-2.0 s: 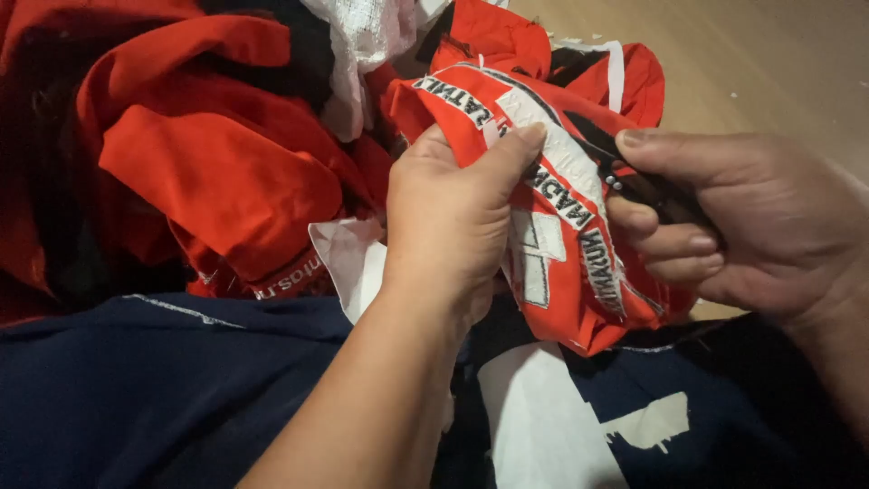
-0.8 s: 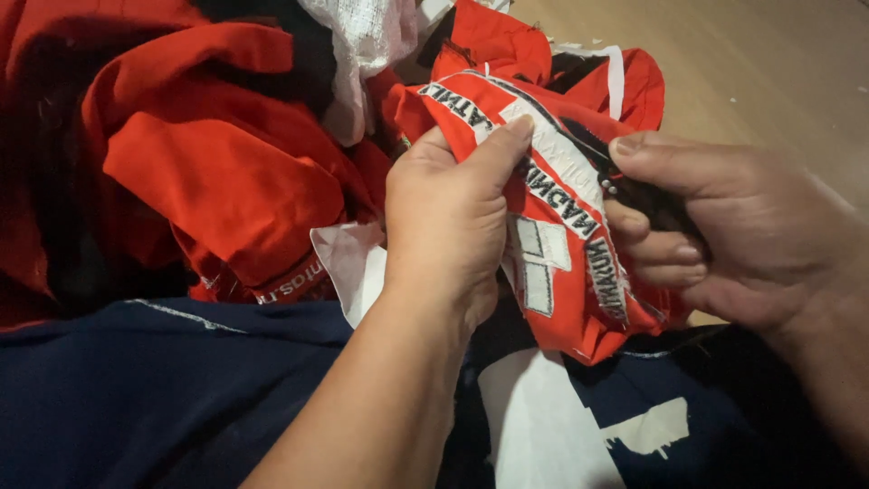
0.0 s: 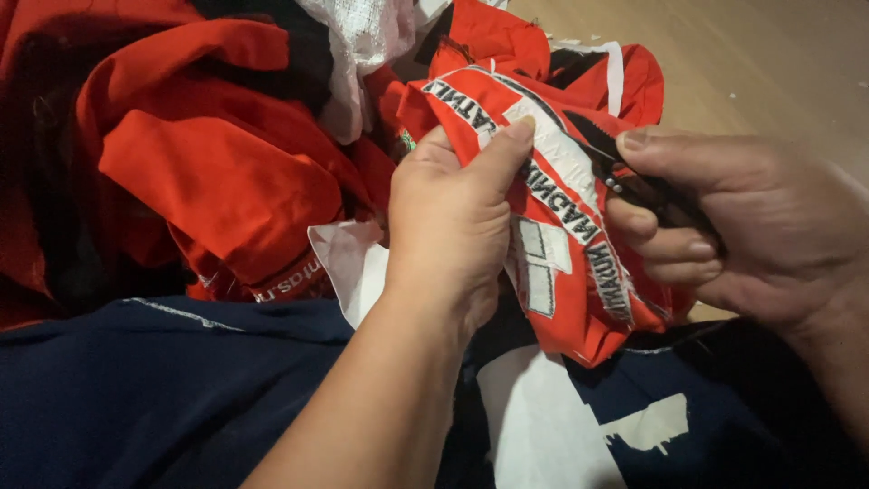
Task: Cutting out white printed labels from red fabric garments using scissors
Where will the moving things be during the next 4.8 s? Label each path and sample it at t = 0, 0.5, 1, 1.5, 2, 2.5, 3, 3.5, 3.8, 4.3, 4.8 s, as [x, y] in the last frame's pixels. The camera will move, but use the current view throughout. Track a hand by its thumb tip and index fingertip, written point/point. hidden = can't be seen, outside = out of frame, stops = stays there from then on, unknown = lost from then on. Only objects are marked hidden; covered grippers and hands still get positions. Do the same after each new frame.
red garment with embroidered lettering and white backing: [565, 194] [561, 193] [562, 195] [560, 192] [552, 178] [550, 174] [546, 164] [540, 158] [544, 155] [547, 161] [548, 160]
black thread snips: [635, 179] [633, 180] [632, 182] [626, 184] [629, 177] [635, 156] [655, 154] [693, 184] [661, 183] [644, 179] [648, 182]
left hand: [524, 121]/[513, 117] [527, 117]/[519, 109] [532, 127]/[519, 117] [527, 119]/[513, 115] [580, 182]/[560, 146] [559, 158]/[531, 129] [577, 161]/[555, 132] [572, 145]/[537, 116] [578, 142]/[549, 116] [593, 153]/[571, 127] [592, 154]/[572, 124]
right hand: [619, 158]/[638, 197] [619, 159]/[625, 192] [614, 157]/[631, 197] [607, 158]/[627, 201] [578, 214]/[559, 188] [585, 169]/[582, 188] [597, 171]/[606, 169] [640, 183]/[656, 177] [679, 191]/[659, 182] [655, 189]/[651, 174] [661, 188]/[644, 188]

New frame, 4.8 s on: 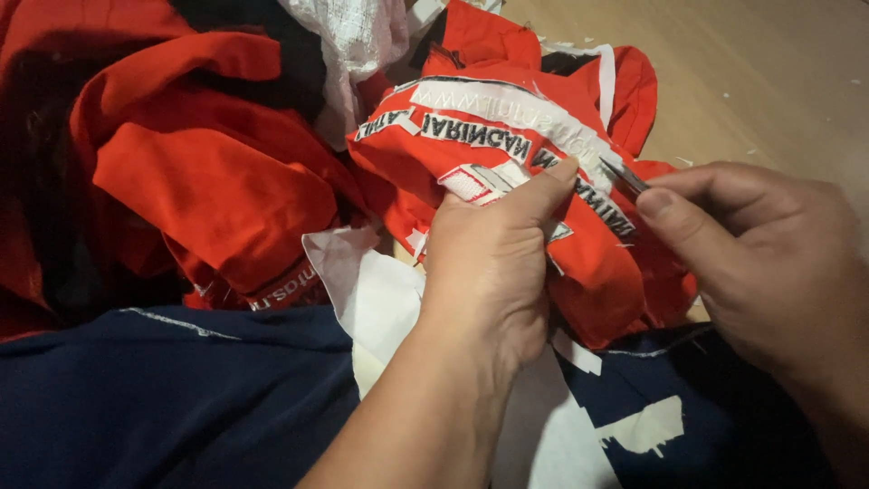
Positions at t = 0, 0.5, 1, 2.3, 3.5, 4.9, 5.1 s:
black thread snips: [638, 185] [638, 184] [635, 185] [625, 175] [625, 168] [622, 159] [621, 161]
left hand: [580, 159]/[562, 129] [576, 162]/[555, 134] [567, 161]/[548, 133] [566, 157]/[518, 148] [576, 162]/[533, 157] [565, 136]/[516, 119] [564, 140]/[517, 121]
right hand: [651, 191]/[635, 191] [652, 190]/[637, 195] [647, 188]/[636, 196] [640, 180]/[633, 177] [645, 173]/[634, 181] [639, 163]/[629, 172] [640, 164]/[629, 177]

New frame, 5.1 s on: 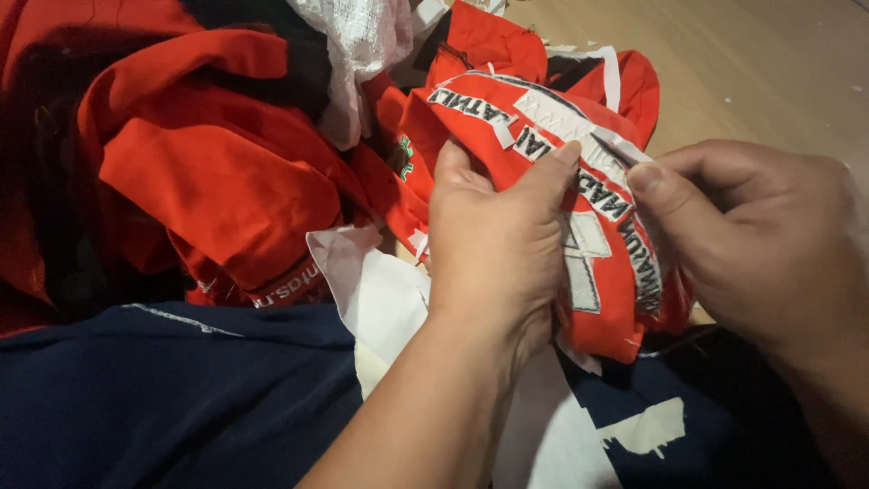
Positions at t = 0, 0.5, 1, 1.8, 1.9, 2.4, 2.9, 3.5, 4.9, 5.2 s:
red garment with embroidered lettering and white backing: [551, 167] [555, 169] [550, 169] [552, 173] [552, 173] [559, 176] [560, 179] [567, 177] [569, 183] [570, 185]
left hand: [571, 141]/[523, 122] [577, 146]/[525, 118] [569, 143]/[521, 118] [587, 154]/[539, 127] [587, 152]/[540, 131] [565, 134]/[504, 107] [556, 139]/[506, 122] [564, 138]/[515, 114] [569, 138]/[524, 115] [571, 140]/[522, 114]
right hand: [645, 167]/[634, 180] [653, 174]/[639, 184] [638, 174]/[630, 183] [638, 160]/[625, 185] [641, 166]/[629, 179] [641, 167]/[632, 178] [641, 171]/[635, 185] [639, 165]/[633, 199] [650, 165]/[637, 190] [652, 167]/[639, 187]

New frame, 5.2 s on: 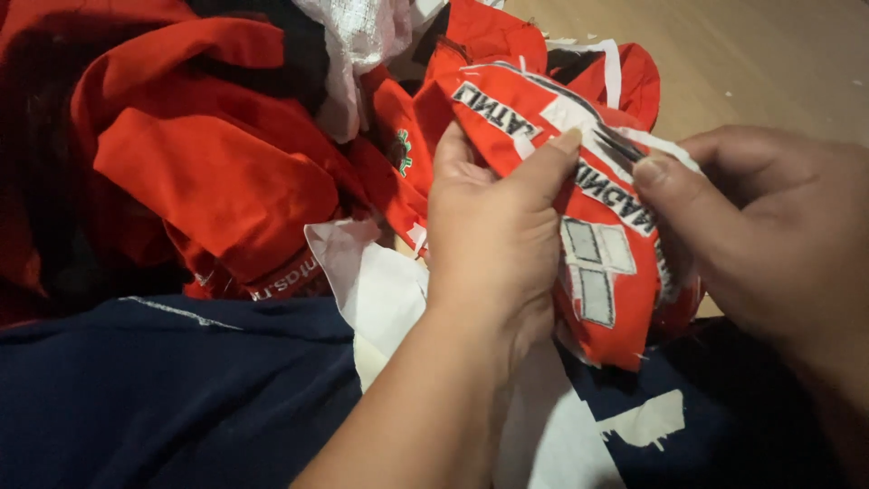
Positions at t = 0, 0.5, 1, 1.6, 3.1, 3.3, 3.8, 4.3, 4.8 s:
black thread snips: [629, 159] [626, 154] [629, 151] [637, 144] [669, 147] [667, 147] [651, 157] [670, 190] [671, 188]
left hand: [571, 130]/[522, 104] [574, 127]/[526, 102] [566, 119]/[520, 100] [566, 122]/[521, 97] [581, 120]/[539, 97] [575, 119]/[532, 92] [587, 123]/[529, 95] [575, 134]/[524, 98] [573, 141]/[532, 99]
right hand: [653, 158]/[640, 179] [644, 153]/[634, 173] [647, 150]/[637, 186] [653, 155]/[647, 155] [666, 162]/[671, 126] [662, 163]/[675, 130] [665, 151]/[651, 202] [666, 143]/[635, 213] [662, 149]/[632, 210]

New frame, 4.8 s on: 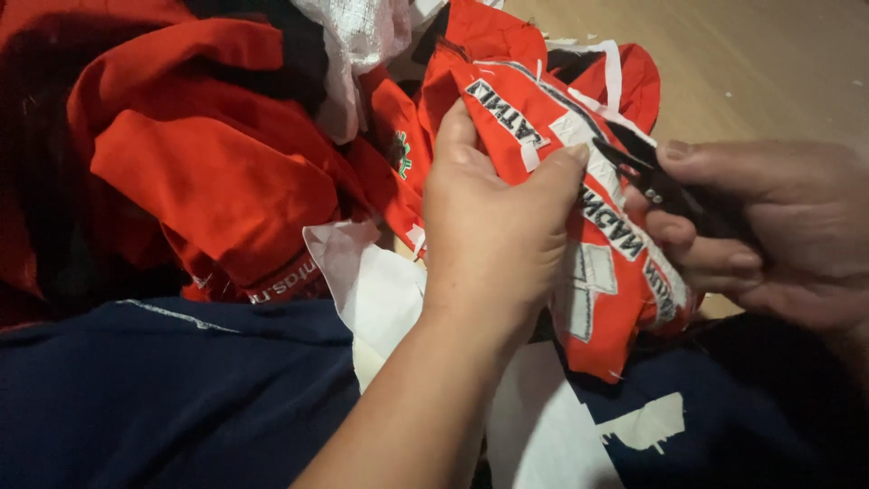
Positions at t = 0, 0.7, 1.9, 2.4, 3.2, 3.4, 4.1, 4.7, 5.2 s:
black thread snips: [671, 190] [652, 193] [650, 198] [653, 192] [658, 193] [655, 193] [659, 189] [645, 166] [633, 163]
left hand: [572, 144]/[531, 100] [558, 132]/[518, 97] [555, 130]/[518, 98] [555, 130]/[524, 102] [561, 135]/[502, 88] [560, 141]/[528, 100] [566, 146]/[531, 94] [560, 130]/[515, 107] [577, 131]/[536, 108]
right hand: [661, 151]/[631, 212] [645, 166]/[625, 219] [631, 173]/[627, 217] [645, 157]/[622, 218] [648, 154]/[625, 217] [645, 152]/[624, 215] [651, 148]/[629, 210] [662, 163]/[662, 196] [648, 173]/[648, 182]

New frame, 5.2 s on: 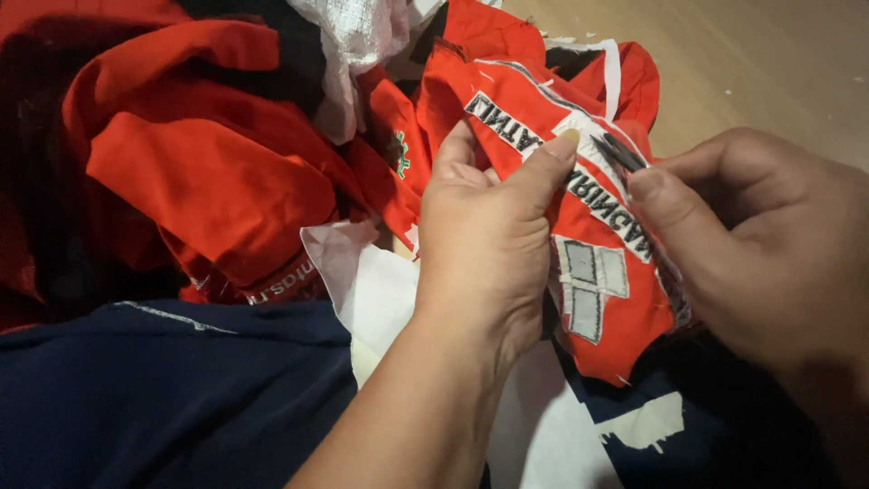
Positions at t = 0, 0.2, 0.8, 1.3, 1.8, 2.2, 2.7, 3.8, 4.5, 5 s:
red garment with embroidered lettering and white backing: [568, 187] [569, 188] [576, 194] [571, 191] [565, 178] [574, 177] [545, 164] [583, 135] [539, 155] [530, 163]
black thread snips: [627, 162] [621, 161] [621, 155] [636, 148] [643, 213] [671, 258] [648, 221] [732, 110] [672, 229] [664, 192]
left hand: [569, 130]/[529, 107] [576, 133]/[534, 109] [585, 140]/[535, 107] [566, 130]/[541, 107] [505, 149]/[427, 122] [564, 164]/[566, 237] [527, 160]/[529, 167] [466, 35]/[471, 56] [454, 102]/[451, 87] [448, 91]/[449, 124]
right hand: [642, 171]/[642, 181] [638, 169]/[639, 173] [635, 162]/[636, 176] [649, 153]/[642, 201] [609, 240]/[574, 229] [611, 302]/[603, 250] [608, 240]/[621, 270] [681, 134]/[687, 113] [645, 235]/[645, 224] [635, 205]/[612, 197]

